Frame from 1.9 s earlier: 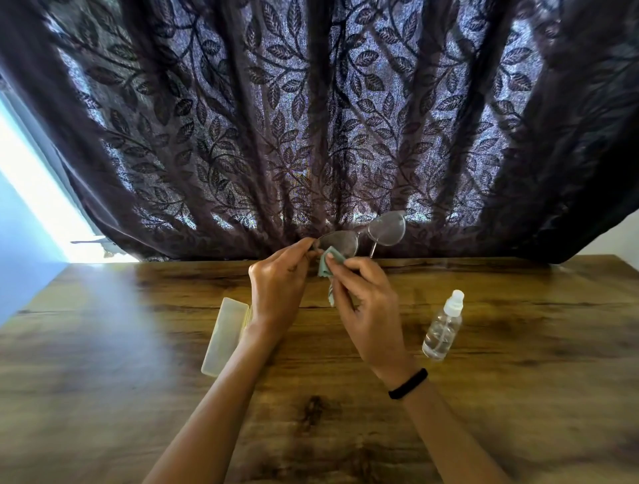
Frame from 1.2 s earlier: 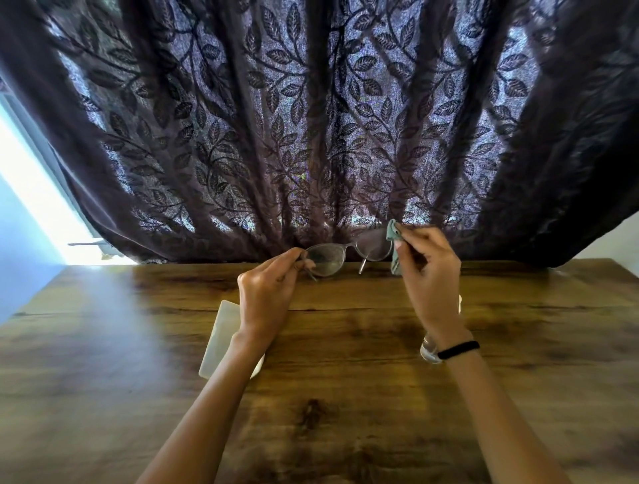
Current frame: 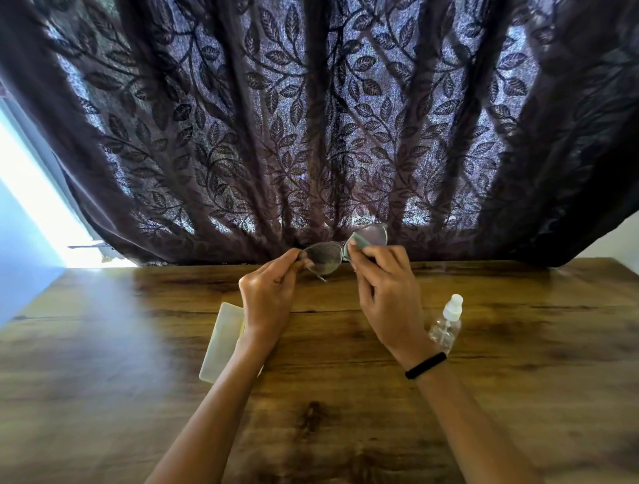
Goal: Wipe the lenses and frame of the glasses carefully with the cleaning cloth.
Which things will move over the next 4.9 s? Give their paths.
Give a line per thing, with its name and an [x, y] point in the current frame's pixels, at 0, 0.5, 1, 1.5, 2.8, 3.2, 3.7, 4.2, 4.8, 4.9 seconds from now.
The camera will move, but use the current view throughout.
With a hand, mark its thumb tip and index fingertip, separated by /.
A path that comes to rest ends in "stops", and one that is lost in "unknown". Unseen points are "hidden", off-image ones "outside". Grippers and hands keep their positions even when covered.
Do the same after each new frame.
clear-framed eyeglasses: [345, 248] [346, 251] [342, 250] [343, 253] [311, 234] [300, 239] [301, 267] [309, 284] [320, 282] [319, 281]
green cleaning cloth: [355, 245] [371, 235] [365, 249] [339, 249] [385, 294] [379, 289] [391, 261] [382, 264] [386, 266] [381, 272]
left hand: [298, 262]/[295, 246] [299, 260]/[295, 247] [297, 261]/[293, 247] [294, 263]/[293, 249] [271, 253]/[265, 239] [266, 262]/[255, 246] [284, 296]/[288, 285] [316, 262]/[312, 249] [300, 270]/[296, 262] [297, 269]/[293, 260]
right hand: [357, 263]/[355, 237] [382, 248]/[374, 226] [372, 266]/[366, 239] [343, 258]/[335, 234] [387, 273]/[388, 279] [377, 266]/[376, 265] [380, 248]/[380, 250] [372, 258]/[375, 254] [369, 255]/[383, 232] [375, 254]/[385, 243]

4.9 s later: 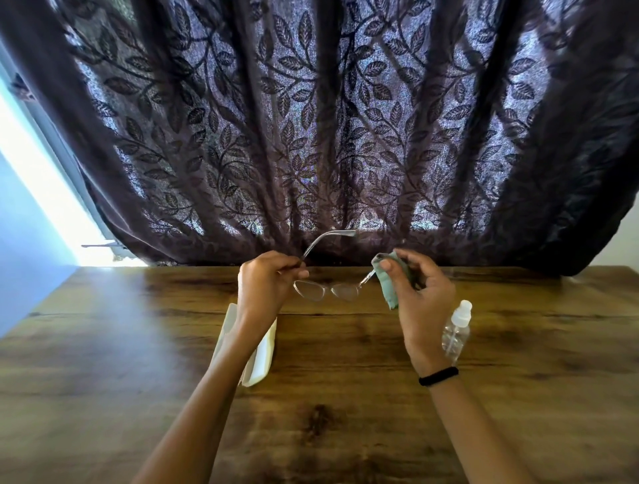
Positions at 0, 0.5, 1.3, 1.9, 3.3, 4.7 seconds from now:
clear-framed eyeglasses: [327, 284] [344, 254] [341, 258] [343, 258] [346, 267] [345, 261]
green cleaning cloth: [389, 276] [344, 274] [326, 268] [321, 262] [332, 286] [369, 265]
left hand: [305, 272]/[301, 263] [314, 274]/[315, 264] [299, 266]/[304, 260] [297, 258]/[300, 249] [306, 257]/[305, 249] [305, 251]/[300, 239]
right hand: [384, 258]/[394, 247] [337, 275]/[339, 252] [332, 288]/[319, 265] [324, 289]/[305, 263] [331, 290]/[317, 281] [364, 274]/[371, 248]

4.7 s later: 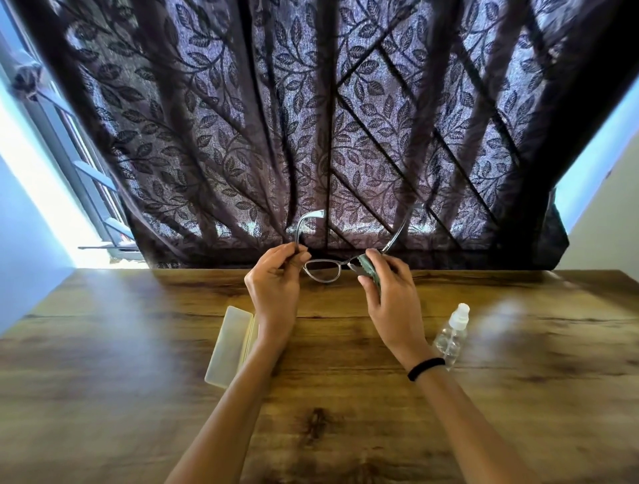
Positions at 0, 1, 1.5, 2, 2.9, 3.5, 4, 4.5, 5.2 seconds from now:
clear-framed eyeglasses: [344, 263] [344, 263] [343, 260] [342, 264] [337, 267] [339, 275] [337, 275] [334, 285] [336, 286]
green cleaning cloth: [367, 267] [360, 276] [362, 260] [360, 278] [382, 258] [382, 269] [376, 274] [370, 280] [366, 274]
left hand: [304, 253]/[300, 241] [305, 252]/[299, 236] [303, 251]/[296, 238] [306, 252]/[299, 238] [294, 252]/[292, 243] [294, 259]/[279, 248] [339, 270]/[341, 263] [322, 276]/[332, 274] [329, 279]/[336, 276]
right hand: [362, 277]/[370, 251] [347, 277]/[368, 237] [376, 273]/[371, 235] [360, 286]/[369, 243] [379, 262]/[396, 232] [378, 264]/[393, 241] [371, 267]/[385, 244] [365, 274]/[378, 255] [361, 267]/[376, 243]

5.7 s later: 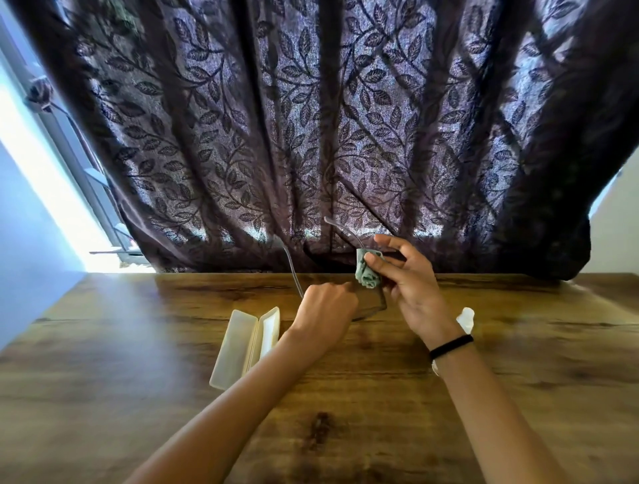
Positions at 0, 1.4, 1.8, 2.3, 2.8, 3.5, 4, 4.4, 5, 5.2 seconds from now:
clear-framed eyeglasses: [347, 304] [327, 293] [316, 276] [299, 258] [295, 249] [284, 234] [304, 251] [305, 254] [284, 237] [278, 230]
green cleaning cloth: [368, 268] [359, 286] [382, 269] [365, 275] [354, 272] [339, 320] [359, 280] [359, 279] [344, 331] [347, 347]
left hand: [341, 297]/[348, 300] [337, 304]/[337, 301] [329, 285]/[332, 293] [308, 250]/[303, 253] [305, 240]/[297, 235] [291, 231]/[284, 220] [304, 248]/[304, 240] [308, 249]/[307, 244] [289, 233]/[282, 225] [283, 228]/[274, 218]
right hand: [363, 259]/[372, 238] [359, 278]/[359, 258] [389, 265]/[389, 248] [365, 269]/[370, 243] [347, 268]/[345, 245] [341, 312]/[336, 294] [357, 276]/[357, 250] [353, 274]/[355, 249] [339, 324]/[343, 295] [340, 338]/[343, 309]

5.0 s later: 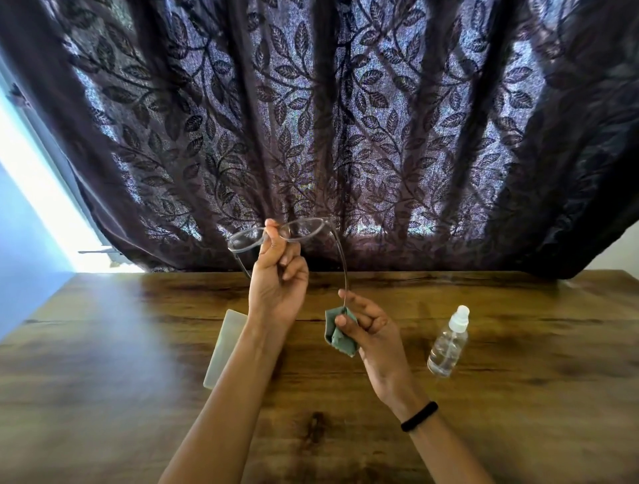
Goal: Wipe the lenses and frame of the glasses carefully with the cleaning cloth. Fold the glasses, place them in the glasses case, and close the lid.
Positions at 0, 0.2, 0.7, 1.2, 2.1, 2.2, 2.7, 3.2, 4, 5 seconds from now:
clear-framed eyeglasses: [279, 236] [273, 229] [285, 246] [294, 253] [327, 288] [328, 289] [322, 297] [326, 295] [338, 293] [335, 306]
green cleaning cloth: [340, 330] [343, 346] [384, 353] stops
left hand: [284, 231]/[277, 223] [278, 226]/[269, 216] [288, 241]/[284, 232] [292, 253]/[293, 240] [329, 276]/[336, 262] [324, 281]/[332, 271] [298, 268]/[295, 261] [288, 271]/[287, 263] [295, 277]/[298, 262] [305, 298]/[310, 291]
right hand: [336, 323]/[339, 294] [336, 337]/[339, 308] [374, 318]/[374, 310] [358, 292]/[357, 283] [361, 281]/[361, 277] [359, 283]/[359, 279] [429, 265]/[431, 253] [376, 305]/[381, 287] [387, 291]/[374, 286] [382, 297]/[372, 291]

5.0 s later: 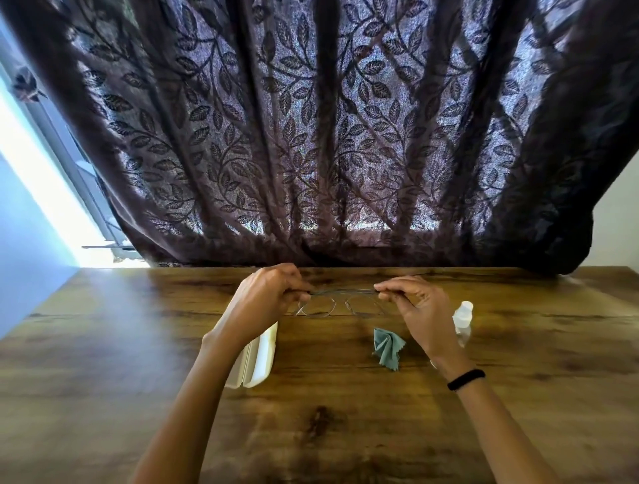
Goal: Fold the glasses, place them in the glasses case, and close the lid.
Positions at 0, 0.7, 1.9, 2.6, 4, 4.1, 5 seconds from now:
clear-framed eyeglasses: [338, 301] [279, 307] [269, 335] [269, 341] [268, 340] stops
translucent cream glasses case: [250, 349] [250, 349] [250, 349] [244, 342] [243, 339] [242, 338] [237, 338]
left hand: [308, 293]/[313, 286] [249, 336]/[254, 337] [261, 371]/[260, 362] [258, 383]/[260, 375] [256, 379]/[252, 370] [256, 379]/[251, 370] [250, 378]/[245, 369]
right hand: [385, 292]/[375, 286] [311, 285]/[304, 277] [283, 306]/[285, 305] [287, 314]/[289, 313] [291, 314]/[290, 315] [291, 313]/[290, 315] [284, 307]/[285, 309]

